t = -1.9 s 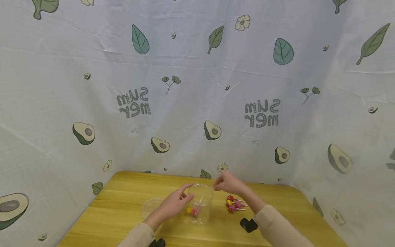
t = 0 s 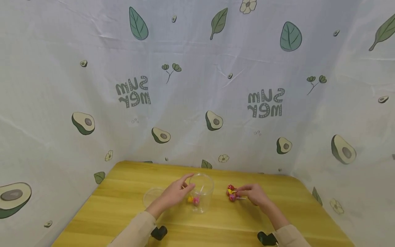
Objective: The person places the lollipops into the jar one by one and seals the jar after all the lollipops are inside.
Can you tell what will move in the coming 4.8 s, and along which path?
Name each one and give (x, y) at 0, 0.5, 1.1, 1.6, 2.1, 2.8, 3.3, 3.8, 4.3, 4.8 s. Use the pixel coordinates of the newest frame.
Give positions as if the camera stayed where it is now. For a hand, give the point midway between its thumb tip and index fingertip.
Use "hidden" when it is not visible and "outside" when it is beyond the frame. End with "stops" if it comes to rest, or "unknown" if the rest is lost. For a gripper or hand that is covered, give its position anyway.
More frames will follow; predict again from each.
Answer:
right hand: (245, 193) (249, 197) (250, 198) (250, 200) (251, 202) (251, 203) (251, 204) (253, 205) (254, 203) (253, 197)

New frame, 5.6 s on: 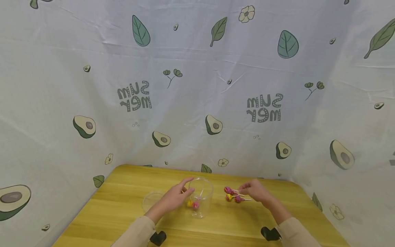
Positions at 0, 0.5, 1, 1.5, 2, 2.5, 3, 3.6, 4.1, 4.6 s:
pink lollipop: (228, 190) (225, 186) (220, 181) (215, 181) (207, 183) (201, 188) (197, 191) (194, 199) (195, 204) (203, 212)
right hand: (247, 193) (245, 189) (240, 183) (234, 181) (226, 180) (219, 182) (212, 184) (210, 189) stops

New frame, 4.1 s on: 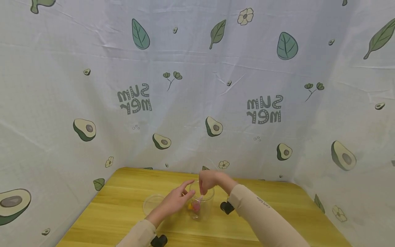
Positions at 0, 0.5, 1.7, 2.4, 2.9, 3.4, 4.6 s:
pink lollipop: (196, 207) (203, 214) stops
right hand: (210, 196) (209, 194) (234, 189) (246, 194) (251, 195) (254, 199) (259, 202)

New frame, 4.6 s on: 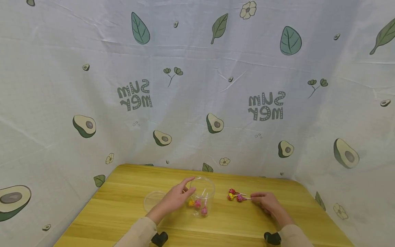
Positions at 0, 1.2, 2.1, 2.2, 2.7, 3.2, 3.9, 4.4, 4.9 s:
pink lollipop: (239, 198) (239, 198) (239, 199) (238, 199) (239, 199) (239, 194) (233, 184) (225, 179) (215, 179)
right hand: (259, 200) (259, 203) (259, 205) (260, 205) (260, 205) (260, 200) (255, 189) (247, 182) (237, 179)

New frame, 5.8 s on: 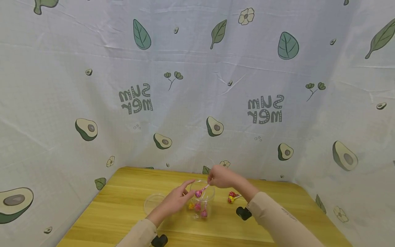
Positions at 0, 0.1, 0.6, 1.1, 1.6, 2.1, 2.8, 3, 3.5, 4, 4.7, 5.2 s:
pink lollipop: (198, 193) (198, 195) (197, 205) (198, 212) stops
right hand: (216, 186) (215, 187) (213, 194) (214, 191) (232, 187) (243, 192) (246, 198) (246, 199) (246, 201) (247, 202) stops

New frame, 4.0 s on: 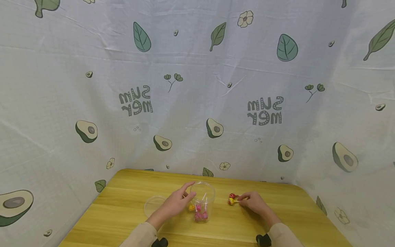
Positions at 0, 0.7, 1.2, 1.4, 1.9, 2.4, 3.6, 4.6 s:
yellow lollipop: (231, 201) (231, 201) (232, 201) (232, 201) (232, 202) (233, 201) (227, 188) (214, 182)
right hand: (247, 204) (249, 206) (249, 206) (249, 206) (250, 208) (252, 206) (246, 190) (232, 182)

